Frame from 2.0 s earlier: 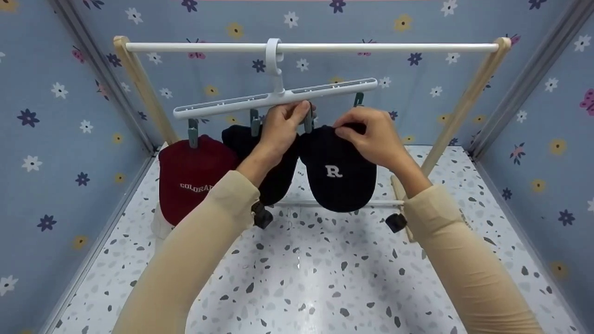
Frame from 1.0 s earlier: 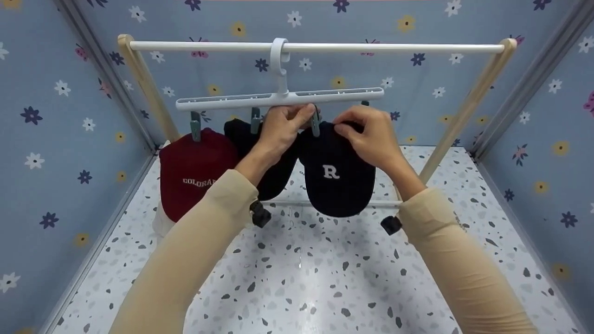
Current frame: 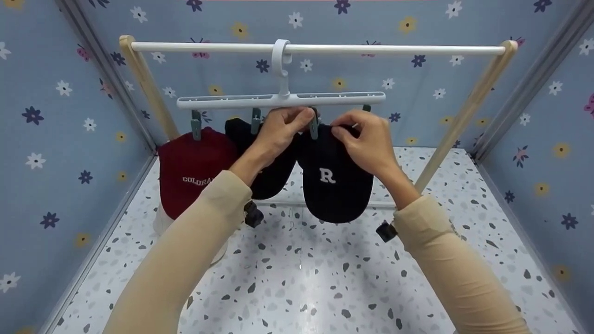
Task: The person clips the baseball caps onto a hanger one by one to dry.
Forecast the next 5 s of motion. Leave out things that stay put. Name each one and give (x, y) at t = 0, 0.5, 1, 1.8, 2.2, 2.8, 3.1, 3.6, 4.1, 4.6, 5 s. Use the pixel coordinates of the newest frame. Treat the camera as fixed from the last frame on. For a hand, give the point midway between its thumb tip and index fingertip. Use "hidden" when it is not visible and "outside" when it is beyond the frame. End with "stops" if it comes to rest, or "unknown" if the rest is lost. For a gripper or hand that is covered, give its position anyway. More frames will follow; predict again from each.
navy baseball cap with white R: (335, 173) (338, 175) (336, 176) (342, 173) (341, 176) (339, 169) (340, 171) (338, 170) (338, 162) (332, 149) (332, 149)
white hanger with green clips: (282, 100) (288, 102) (291, 102) (295, 100) (296, 101) (292, 96) stops
left hand: (308, 111) (314, 114) (313, 114) (318, 107) (317, 108) (316, 117) (314, 120) (308, 125) (303, 133) (296, 150) (261, 163)
right hand: (326, 122) (331, 125) (331, 128) (340, 125) (345, 128) (353, 129) (354, 132) (355, 133) (359, 132) (361, 136) (359, 146)

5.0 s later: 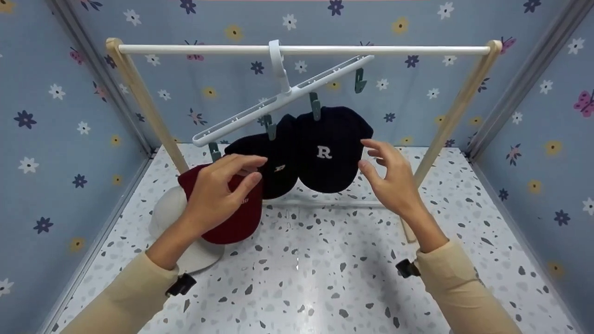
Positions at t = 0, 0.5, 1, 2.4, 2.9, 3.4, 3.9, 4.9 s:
white Colorado baseball cap: (178, 230) (178, 230) (178, 230) (180, 231) (180, 234) (180, 236) (169, 233) (154, 226)
left hand: (256, 164) (222, 174) (199, 179) (169, 184) (166, 186) (163, 191) (146, 191) (124, 189)
right hand: (354, 146) (345, 163) (330, 180) (304, 208) (295, 213) (284, 220) (285, 222) (282, 224)

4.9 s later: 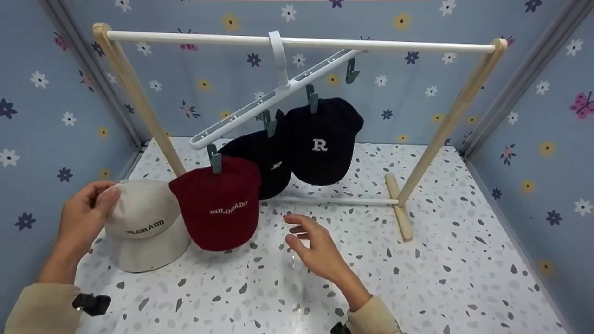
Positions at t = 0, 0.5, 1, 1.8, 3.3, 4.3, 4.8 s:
white Colorado baseball cap: (146, 225) (138, 224) (133, 228) (132, 230) (131, 222) (158, 236) (167, 233)
left hand: (113, 184) (102, 186) (91, 190) (90, 191) (67, 174) (97, 181) (117, 179)
right hand: (279, 222) (276, 224) (271, 226) (271, 227) (259, 228) (228, 195) (177, 184)

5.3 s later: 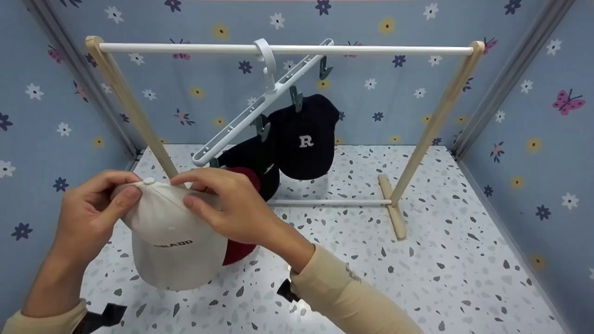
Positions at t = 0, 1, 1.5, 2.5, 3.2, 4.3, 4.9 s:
white Colorado baseball cap: (175, 236) (218, 223) (223, 227) (225, 230) (234, 230) (242, 228) (257, 225)
left hand: (135, 185) (191, 177) (191, 177) (194, 177) (203, 170) (214, 164) (232, 163)
right hand: (174, 187) (225, 177) (226, 179) (228, 179) (237, 171) (249, 166) (265, 163)

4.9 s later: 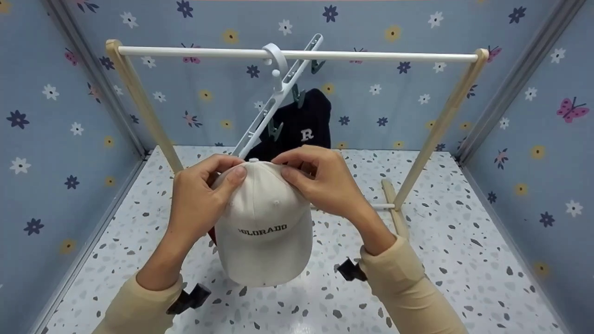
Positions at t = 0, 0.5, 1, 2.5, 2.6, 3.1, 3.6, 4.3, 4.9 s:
white Colorado baseball cap: (263, 224) (274, 226) (291, 221) (308, 199) (309, 199) (320, 193) (332, 191) (343, 188) (341, 189)
left hand: (240, 163) (256, 165) (273, 161) (295, 144) (299, 143) (311, 140) (323, 137) (337, 135) (344, 135)
right hand: (272, 164) (287, 164) (304, 161) (324, 150) (326, 149) (338, 145) (350, 143) (363, 141) (373, 105)

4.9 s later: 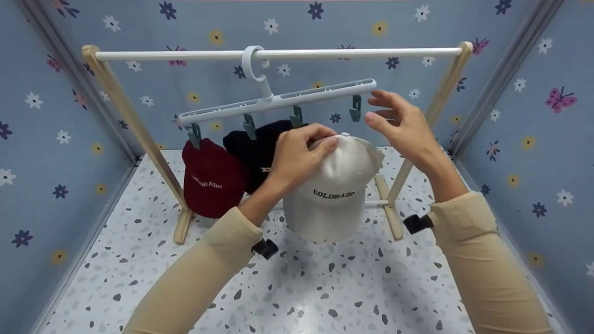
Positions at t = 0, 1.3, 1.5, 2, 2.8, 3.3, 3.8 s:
white hanger with green clips: (273, 102) (264, 102) (264, 104) (265, 104) (261, 108) stops
right hand: (359, 102) (334, 99) (335, 103) (338, 107) (336, 112) (337, 115) (336, 118)

